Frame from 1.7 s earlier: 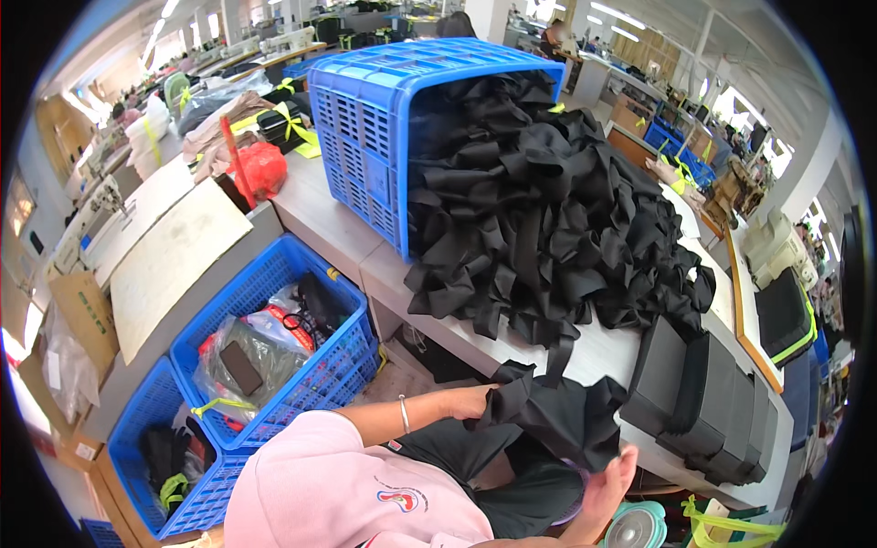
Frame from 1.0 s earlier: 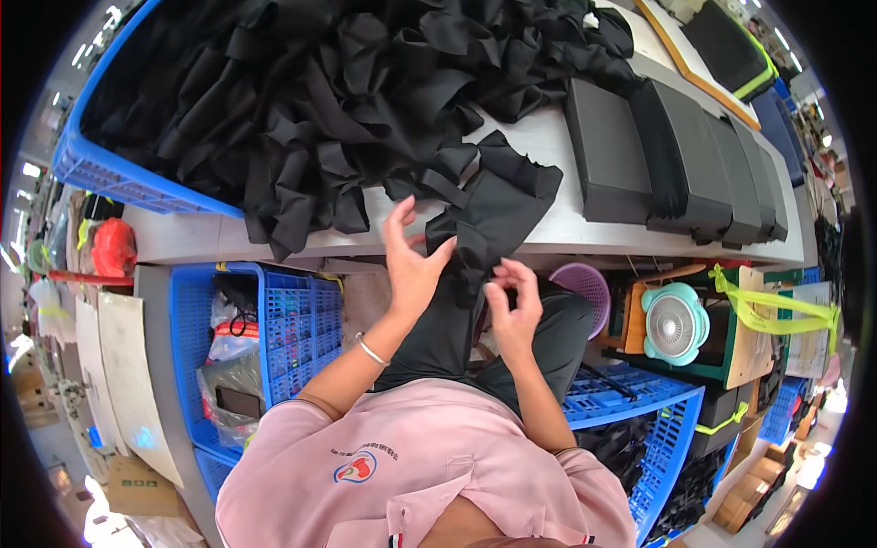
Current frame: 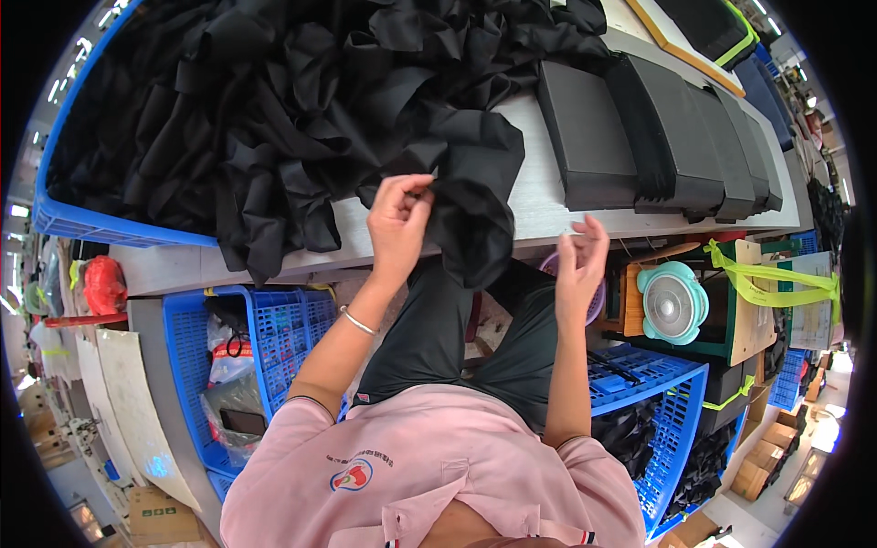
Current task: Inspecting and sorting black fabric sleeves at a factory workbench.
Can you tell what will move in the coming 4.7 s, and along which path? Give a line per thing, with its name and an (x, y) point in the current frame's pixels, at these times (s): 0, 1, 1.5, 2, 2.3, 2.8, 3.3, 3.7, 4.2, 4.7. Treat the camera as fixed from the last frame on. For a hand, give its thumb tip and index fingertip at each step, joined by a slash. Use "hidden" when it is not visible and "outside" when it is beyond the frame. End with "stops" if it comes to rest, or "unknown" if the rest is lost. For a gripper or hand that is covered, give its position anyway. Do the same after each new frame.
black fabric sleeve with loop: (474, 185) (505, 196) (485, 195) (487, 184) (487, 184) (487, 184) (487, 184) (487, 184) (487, 184) (481, 167)
dark gray flat insert sheet: (586, 130) (586, 130) (586, 130) (584, 120) (595, 155) (552, 325) (533, 361) (542, 339) (515, 346) (519, 278)
left hand: (428, 195)/(429, 181) (477, 192)/(495, 173) (488, 182)/(485, 136) (495, 151)/(495, 135) (539, 245)/(558, 229) (518, 314)/(564, 329) (552, 345)/(558, 330) (507, 302)/(521, 288) (480, 323)/(480, 310) (463, 233)/(455, 218)
right hand: (560, 238)/(588, 217) (548, 237)/(563, 234) (531, 246)/(545, 235) (580, 144)/(587, 155) (583, 201)/(590, 214) (546, 369)/(548, 367) (552, 390)/(576, 367) (551, 384)/(557, 370) (575, 376)/(575, 360) (537, 342)/(545, 324)

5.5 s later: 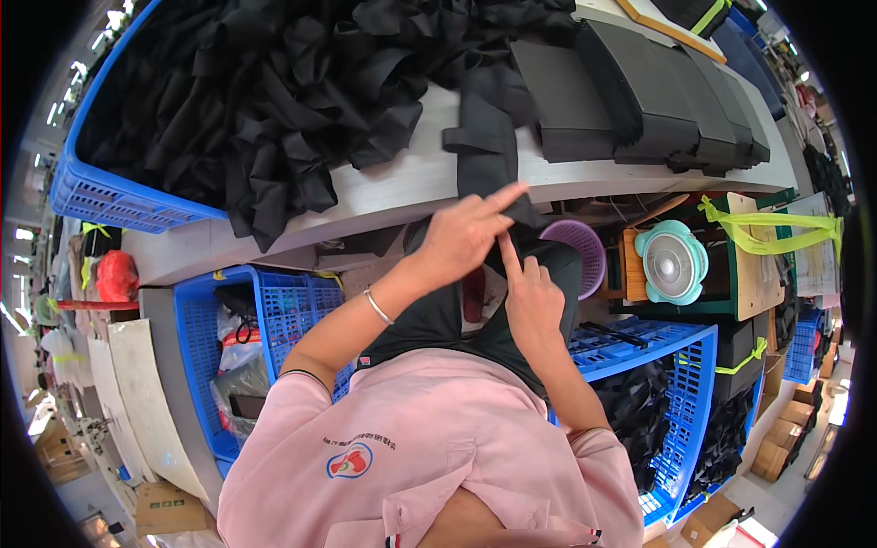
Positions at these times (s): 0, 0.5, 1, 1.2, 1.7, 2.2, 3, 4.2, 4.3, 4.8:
black fabric sleeve with loop: (486, 144) (474, 158) (491, 143) (495, 146) (493, 176) (480, 173) (484, 144) (473, 154) (469, 157) (468, 217)
dark gray flat insert sheet: (518, 219) (508, 247) (495, 280) (499, 279) hidden hidden hidden hidden hidden hidden
left hand: (492, 232)/(500, 226) (481, 278)/(488, 271) (470, 263)/(439, 195) (461, 246)/(448, 191) (475, 268)/(474, 212) (455, 270)/(448, 216) (435, 227)/(448, 234) (436, 233)/(429, 248) (439, 237)/(431, 250) (431, 235)/(445, 231)
right hand: (519, 276)/(512, 238) (475, 244)/(480, 244) (505, 202)/(505, 184) (516, 206)/(509, 188) (520, 203)/(507, 192) (495, 199)/(485, 189) (460, 218)/(460, 210) (438, 209)/(448, 206) (438, 210)/(447, 209) (445, 304)/(447, 297)

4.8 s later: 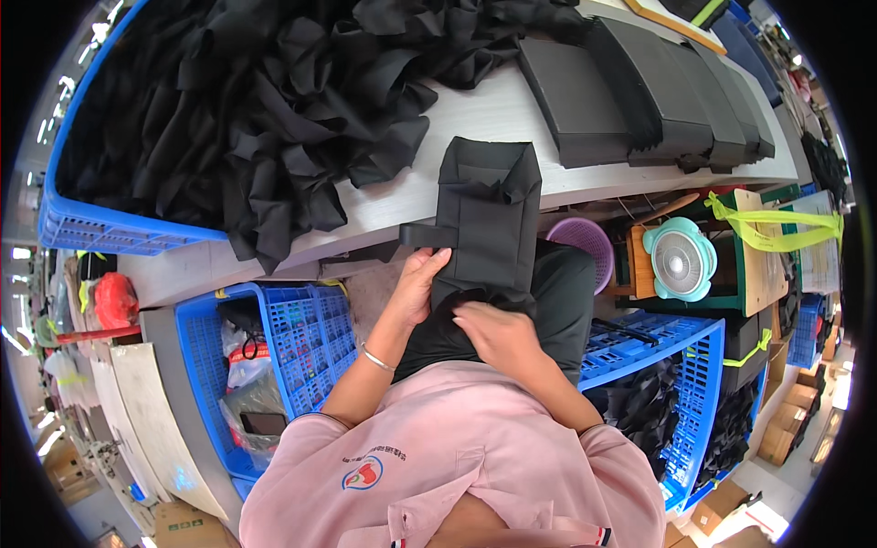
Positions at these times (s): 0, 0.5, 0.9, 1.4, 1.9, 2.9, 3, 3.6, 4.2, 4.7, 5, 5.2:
black fabric sleeve with loop: (484, 230) (513, 283) (515, 292) (486, 249) (652, 349) hidden hidden hidden hidden hidden hidden hidden
black fabric sleeve with loop: hidden hidden hidden hidden hidden (375, 137) (375, 137) (483, 163) (555, 211) (546, 264) (562, 290) (562, 299)
left hand: (446, 250)/(458, 244) (471, 300)/(478, 287) (468, 297)/(473, 272) (453, 261)/(454, 248) (564, 340)/(571, 312) (385, 203)/(386, 191) (386, 206)/(387, 195) (472, 211)/(447, 177) (530, 246)/(540, 232) (560, 354)/(556, 343) (534, 302)/(531, 278) (527, 269)/(521, 257)
right hand: (465, 323)/(466, 315) (550, 288)/(526, 285) (588, 291)/(599, 256) (581, 357)/(607, 311) (614, 388)/(624, 384) (445, 177)/(421, 150) (431, 170)/(404, 145) (527, 195)/(518, 184) (516, 273)/(519, 258) (543, 191)/(523, 177) (562, 203)/(535, 187) (561, 215)/(534, 192)

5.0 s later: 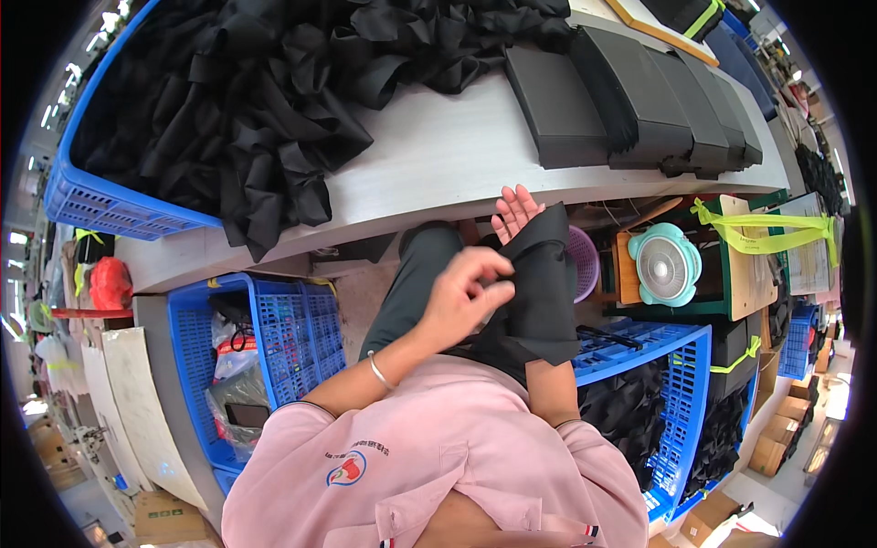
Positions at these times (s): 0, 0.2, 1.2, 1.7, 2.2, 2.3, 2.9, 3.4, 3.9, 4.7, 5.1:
black fabric sleeve with loop: (540, 285) (537, 289) (511, 240) (435, 259) (470, 314) (487, 333) (411, 294) (405, 314) (400, 309) (406, 335) (402, 293)
left hand: (509, 292)/(507, 269) (505, 262)/(500, 251) (477, 211)/(473, 213) (439, 187)/(444, 197) (468, 279)/(485, 279) (487, 301)/(505, 292) (435, 230)/(447, 203) (420, 215)/(435, 211) (452, 253)/(456, 223) (449, 267)/(475, 244) (398, 227)/(452, 215)
right hand: (543, 202)/(517, 187) (538, 211)/(514, 190) (494, 236)/(491, 212) (515, 304)/(528, 281) (475, 231)/(469, 246) (432, 251)/(432, 265) (495, 283)/(496, 271) (474, 280)/(476, 284) (447, 284)/(453, 278) (564, 227)/(553, 222) (458, 293)/(461, 268)

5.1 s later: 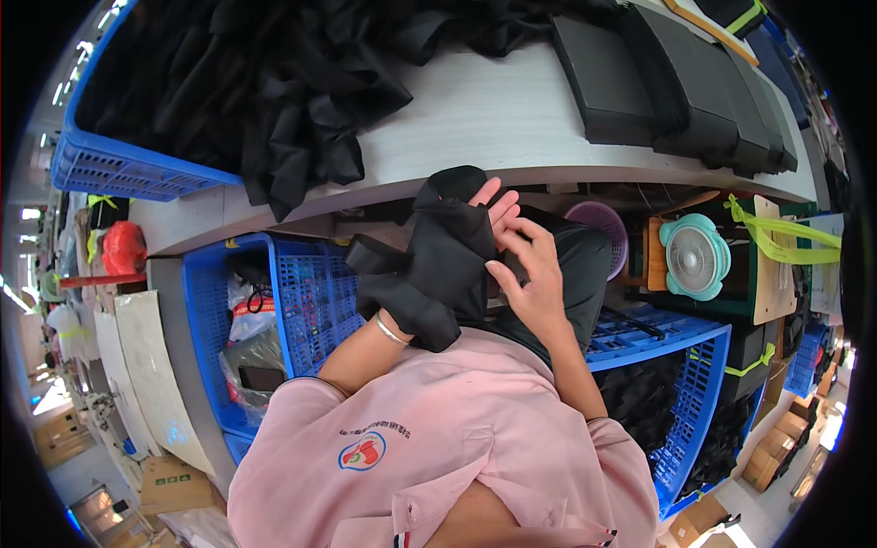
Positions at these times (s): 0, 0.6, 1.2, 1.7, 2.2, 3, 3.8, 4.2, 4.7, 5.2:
black fabric sleeve with loop: (436, 260) (448, 265) (458, 247) (472, 111) (502, 117) (522, 117) (505, 106) (514, 106) stops
left hand: (436, 189)/(492, 181) (451, 262)/(463, 231) (440, 265)/(446, 242) (428, 169)/(414, 145) (461, 126)/(489, 123) (482, 137)/(477, 126) (457, 135)/(452, 106) (510, 113)/(510, 88) (495, 98)/(493, 85) (537, 165)/(537, 135)
right hand: (495, 265)/(502, 238) (538, 266)/(543, 272) (551, 206)/(556, 213) (576, 148)/(574, 137) (545, 163)/(538, 144) (531, 154)/(527, 142) (553, 135)/(571, 144) (533, 154)/(548, 143) (572, 118)/(588, 110) (609, 99)/(616, 112)

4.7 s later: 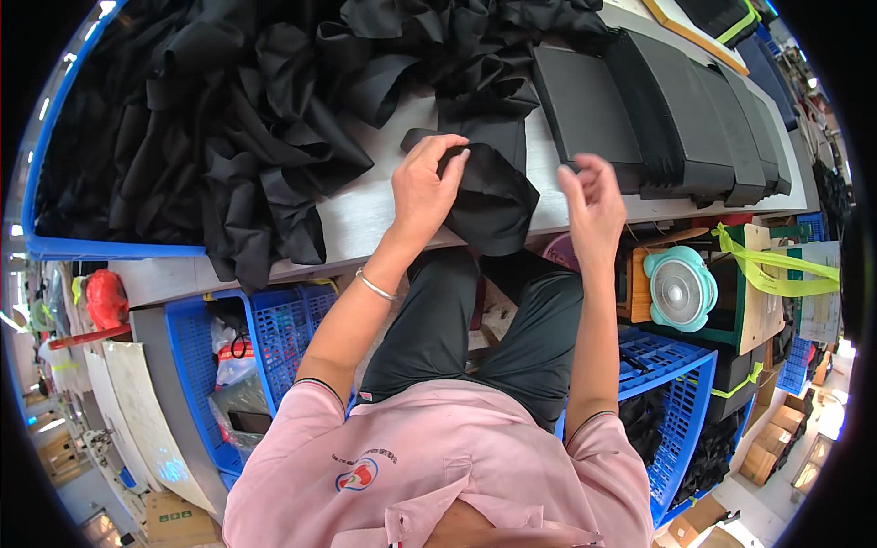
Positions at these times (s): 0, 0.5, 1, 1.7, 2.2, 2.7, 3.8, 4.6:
black fabric sleeve with loop: (486, 164) (487, 167) (487, 167) (487, 167) (487, 167) (487, 167) (511, 161) (547, 220)
dark gray flat insert sheet: (586, 112) (603, 115) (562, 310) (495, 342) (505, 327) (558, 307) (513, 243) (524, 324)
left hand: (467, 159)/(463, 144) (509, 258)/(510, 220) (525, 299)/(569, 316) (504, 310)/(513, 272) (448, 289)/(474, 290) (435, 316)/(428, 301) (478, 230)/(513, 194) (504, 343)/(495, 285)
right hand: (553, 176)/(572, 162) (597, 152)/(603, 165) (539, 362)/(542, 358) (544, 389)/(572, 353) (551, 368)/(558, 355) (588, 365)/(593, 352) (527, 301)/(533, 271) (564, 254)/(547, 230)

